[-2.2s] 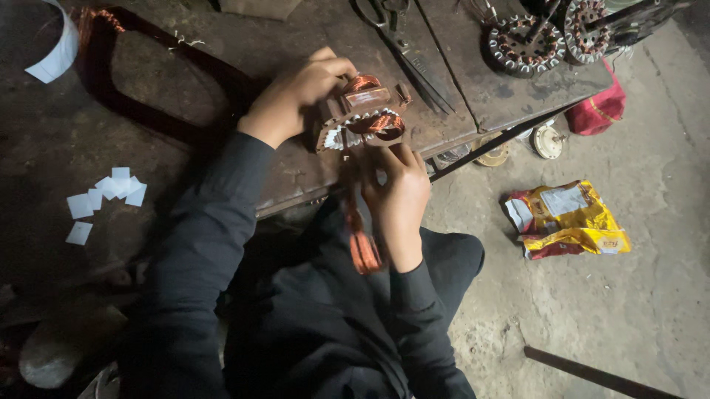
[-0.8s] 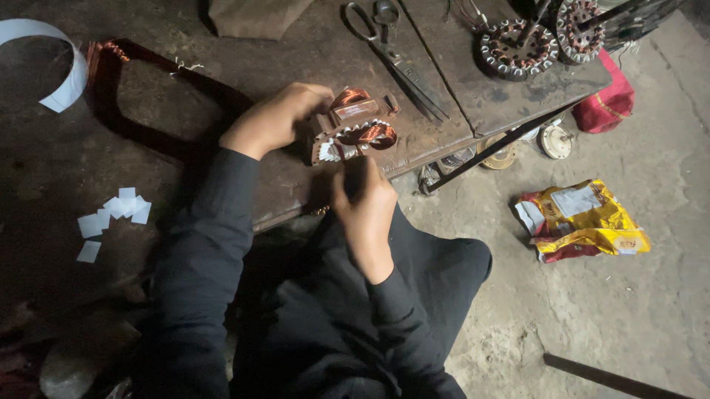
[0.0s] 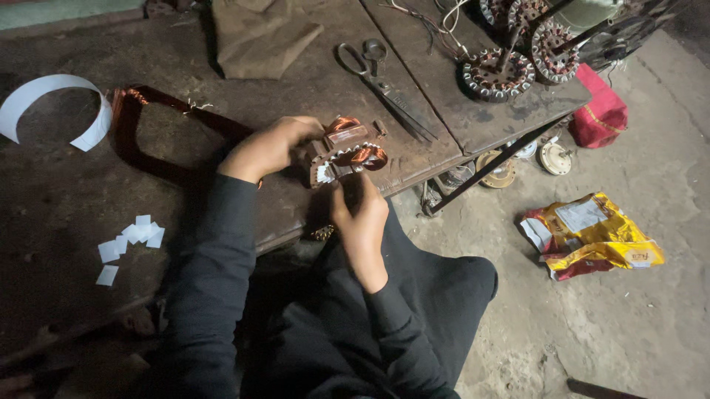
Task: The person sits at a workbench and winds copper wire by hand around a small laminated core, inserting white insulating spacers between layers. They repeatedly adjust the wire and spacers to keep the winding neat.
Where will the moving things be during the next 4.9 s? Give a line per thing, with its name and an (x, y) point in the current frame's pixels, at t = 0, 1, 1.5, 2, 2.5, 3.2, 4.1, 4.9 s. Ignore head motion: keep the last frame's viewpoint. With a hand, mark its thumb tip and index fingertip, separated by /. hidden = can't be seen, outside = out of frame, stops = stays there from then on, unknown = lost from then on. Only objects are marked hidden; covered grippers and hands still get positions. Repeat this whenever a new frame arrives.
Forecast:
thin copper wire coil: (351, 191) (358, 206) (362, 236) (365, 232) (373, 229) (359, 230) (358, 238) (358, 238)
left hand: (307, 158)/(326, 139) (309, 155)/(326, 124) (302, 160)/(318, 137) (308, 158)/(330, 133) (329, 126)/(339, 135) (333, 124)/(343, 131) (364, 128)/(380, 126) (193, 225)/(186, 199)
right hand: (338, 187)/(350, 179) (342, 234)/(344, 215) (341, 282)/(353, 248) (340, 283)/(359, 244) (365, 290)/(361, 264) (337, 278)/(353, 247) (376, 174)/(386, 164) (296, 324)/(298, 321)

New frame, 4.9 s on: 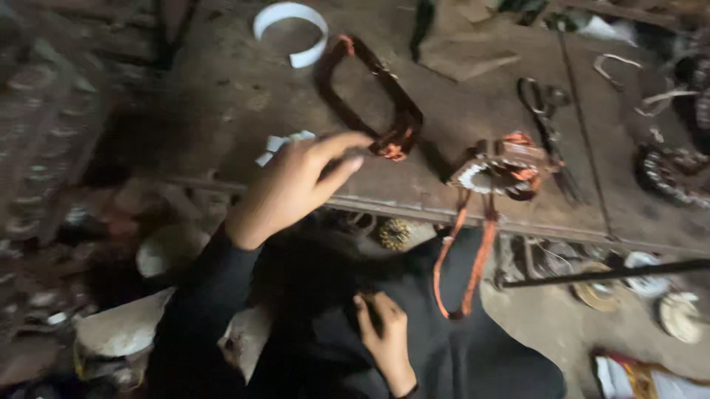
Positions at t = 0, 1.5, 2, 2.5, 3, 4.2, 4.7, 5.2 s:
laminated stator core: (497, 168) (497, 168) (497, 168) (497, 168) (510, 182) (504, 171) stops
small white paper spacer: hidden hidden (454, 301) (498, 220) hidden hidden hidden hidden
small white paper spacer: (264, 160) (264, 160) (264, 160) (264, 160) (264, 160) (264, 160) (276, 180) (342, 206)
left hand: (358, 161)/(363, 139) (358, 258)/(358, 253) (432, 300)/(450, 296) (461, 204)/(465, 170) (458, 195)/(471, 164) (369, 184)/(368, 156) (275, 192)/(268, 182) (404, 258)/(419, 254)
right hand: (359, 299)/(362, 297) (386, 302)/(387, 285) (448, 311)/(450, 300) (493, 248)/(506, 233) (494, 217)/(502, 208) (605, 281)/(612, 282) (597, 301)/(580, 306) (426, 263)/(425, 250)

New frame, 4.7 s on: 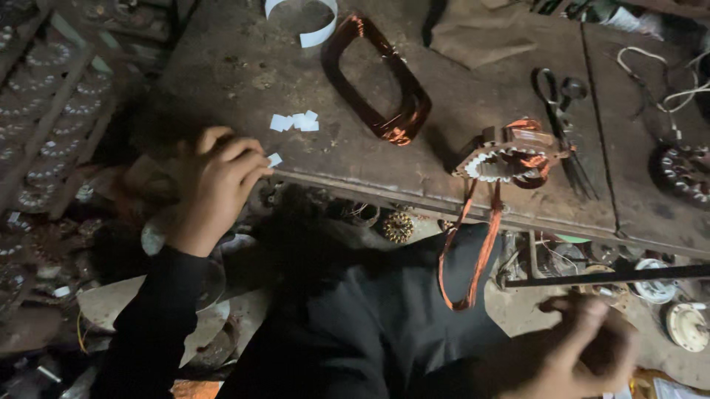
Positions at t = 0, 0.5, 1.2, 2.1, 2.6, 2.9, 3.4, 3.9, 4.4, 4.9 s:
thin copper wire coil: (470, 246) (470, 246) (470, 246) (470, 246) (470, 246) (470, 246) (470, 246) (478, 252) (487, 260) (471, 254)
small white paper spacer: (274, 160) (340, 189) (455, 239) (487, 197) hidden hidden hidden hidden hidden hidden
left hand: (274, 173)/(266, 162) (400, 244)/(416, 240) (432, 240)/(449, 234) (476, 169)/(475, 134) (474, 175)/(475, 149) (475, 174)/(473, 151) (477, 170)/(478, 141) (415, 240)/(419, 237) (448, 226)/(467, 233) (431, 262)/(441, 260)
right hand: (600, 297)/(581, 303) (423, 251)/(423, 239) (444, 252)/(452, 242) (484, 205)/(489, 210) (477, 201)/(487, 194) (480, 196)/(487, 195) (474, 198)/(485, 202) (426, 282)/(447, 268) (450, 305)/(460, 294) (471, 283)/(481, 238)

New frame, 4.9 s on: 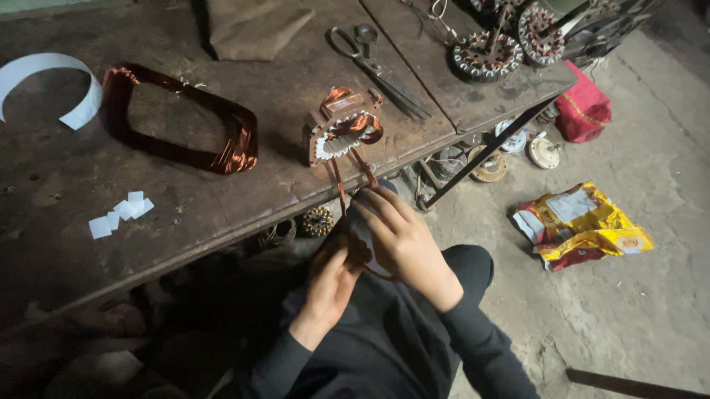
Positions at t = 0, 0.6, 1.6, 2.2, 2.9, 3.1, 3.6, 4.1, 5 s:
laminated stator core: (343, 130) (343, 130) (343, 130) (343, 130) (338, 138) (338, 139) (335, 139) (329, 141) (330, 143)
thin copper wire coil: (361, 219) (370, 227) (353, 184) (368, 152) (352, 161) (355, 165) (353, 153) (356, 151) (363, 153)
left hand: (342, 242)/(349, 235) (349, 254)/(363, 256) (362, 220)/(362, 189) (371, 175)/(368, 155) (328, 130)/(343, 111) (307, 130)/(324, 112) (307, 129)/(325, 109) (320, 129)/(335, 113) (307, 133)/(319, 117)
right hand: (375, 242)/(358, 203) (353, 210)/(336, 192) (359, 176)/(360, 166) (373, 166)/(371, 162) (357, 152)/(367, 145) (358, 154)/(366, 146) (354, 163)/(369, 147) (353, 161)/(367, 148) (356, 156)/(361, 146)

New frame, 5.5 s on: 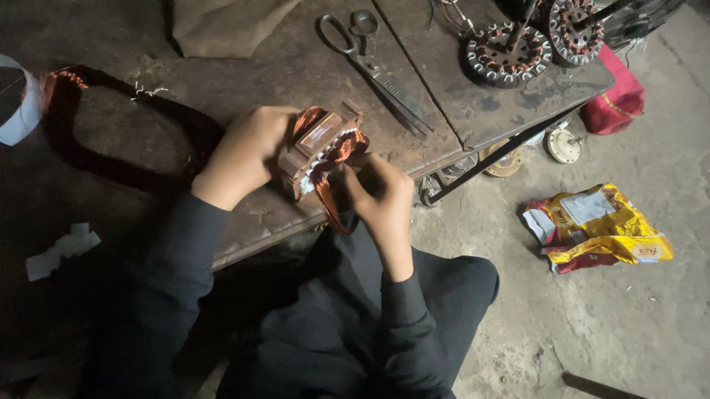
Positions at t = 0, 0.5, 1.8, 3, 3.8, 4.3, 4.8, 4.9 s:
thin copper wire coil: (334, 195) (335, 193) (320, 196) (326, 200) (332, 202) (326, 204) (330, 206) (332, 206)
left hand: (293, 148)/(303, 122) (289, 141)/(302, 112) (315, 125)/(325, 128) (316, 110)/(319, 122) (313, 115)/(318, 126) (315, 138)/(314, 138) (304, 118)/(320, 121) (310, 136)/(319, 128)
right hand: (347, 168)/(354, 164) (345, 167)/(356, 167) (325, 211)/(327, 184) (339, 215)/(333, 184) (339, 195)/(341, 171) (340, 195)/(333, 179) (347, 195)/(340, 181) (348, 193)/(339, 176)

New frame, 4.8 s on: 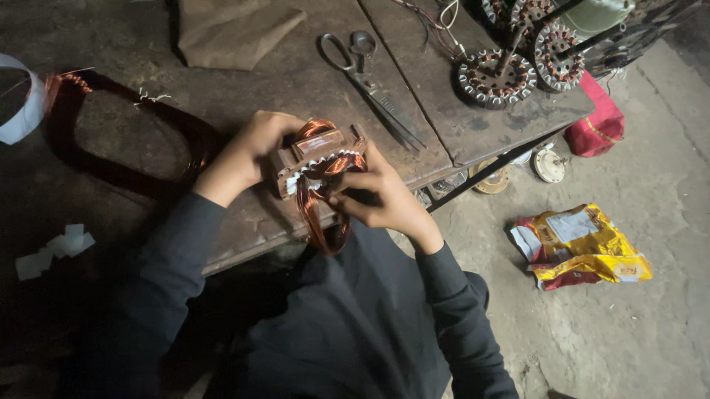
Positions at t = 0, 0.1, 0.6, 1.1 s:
thin copper wire coil: (324, 216) (326, 217) (325, 216) (348, 187)
left hand: (302, 131)/(317, 134) (307, 148)/(316, 141) (294, 160)/(307, 136) (290, 164)/(313, 135)
right hand: (341, 206)/(335, 193) (342, 205)/(334, 188) (351, 207)/(354, 190) (371, 192)/(360, 206)

